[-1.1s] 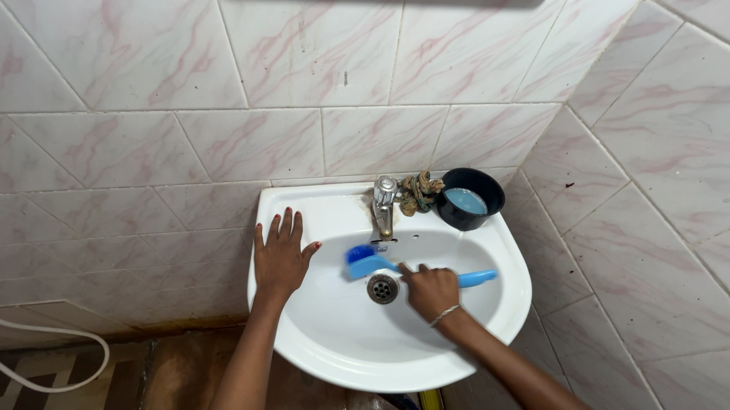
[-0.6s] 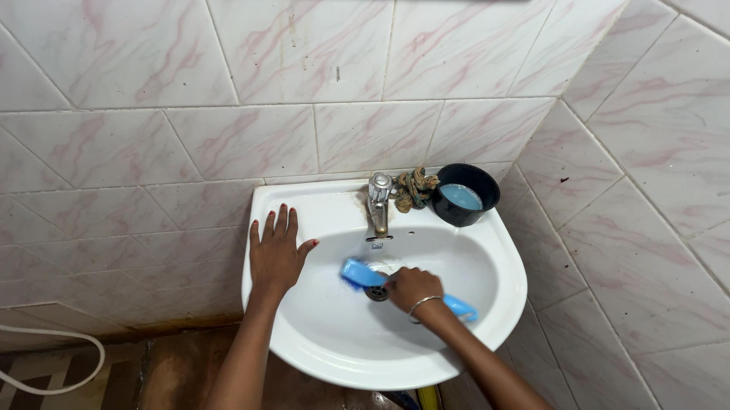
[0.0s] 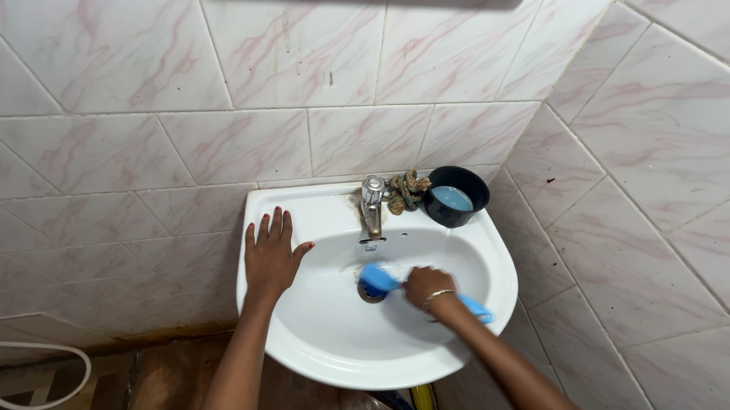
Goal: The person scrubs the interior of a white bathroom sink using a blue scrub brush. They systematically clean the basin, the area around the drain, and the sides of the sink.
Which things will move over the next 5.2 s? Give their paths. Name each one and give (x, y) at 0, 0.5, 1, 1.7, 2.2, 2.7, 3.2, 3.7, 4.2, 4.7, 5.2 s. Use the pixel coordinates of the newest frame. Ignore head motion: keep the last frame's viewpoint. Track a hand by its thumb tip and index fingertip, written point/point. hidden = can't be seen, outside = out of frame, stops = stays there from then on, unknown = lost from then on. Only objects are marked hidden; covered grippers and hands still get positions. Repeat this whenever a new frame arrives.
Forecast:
blue scrub brush: (422, 295) (470, 297) (451, 309) (477, 311) (400, 306) (447, 284) (428, 292) (430, 294) (410, 283) (433, 285) (433, 290)
right hand: (402, 286)/(415, 291) (442, 291)/(453, 296) (422, 307)/(442, 312) (448, 306)/(457, 308) (411, 326)/(390, 285) (447, 294)/(449, 279) (433, 297)/(436, 291) (424, 300)/(425, 292) (402, 294)/(402, 284) (428, 292)/(430, 283) (429, 295)/(429, 286)

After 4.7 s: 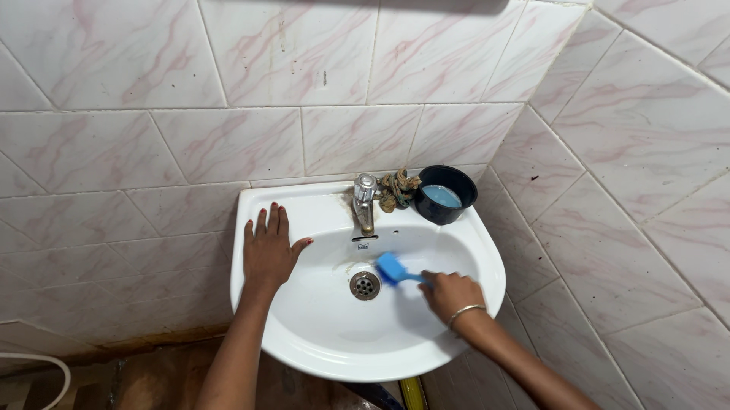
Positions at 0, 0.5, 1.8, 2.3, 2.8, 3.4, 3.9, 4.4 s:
blue scrub brush: (424, 280) (425, 285) (456, 265) (440, 248) (449, 257) (477, 277) (399, 291) (388, 258)
left hand: (310, 239)/(279, 208) (311, 238)/(281, 208) (309, 238)/(280, 207) (309, 238)/(280, 207) (311, 237)/(280, 207) (310, 237)/(280, 207) (310, 237)/(292, 205) (313, 235)/(295, 203)
right hand: (420, 287)/(422, 278) (421, 289)/(421, 281) (459, 280)/(459, 266) (439, 256)/(438, 246) (450, 271)/(450, 258) (482, 297)/(486, 281) (411, 313)/(408, 280) (410, 275)/(391, 257)

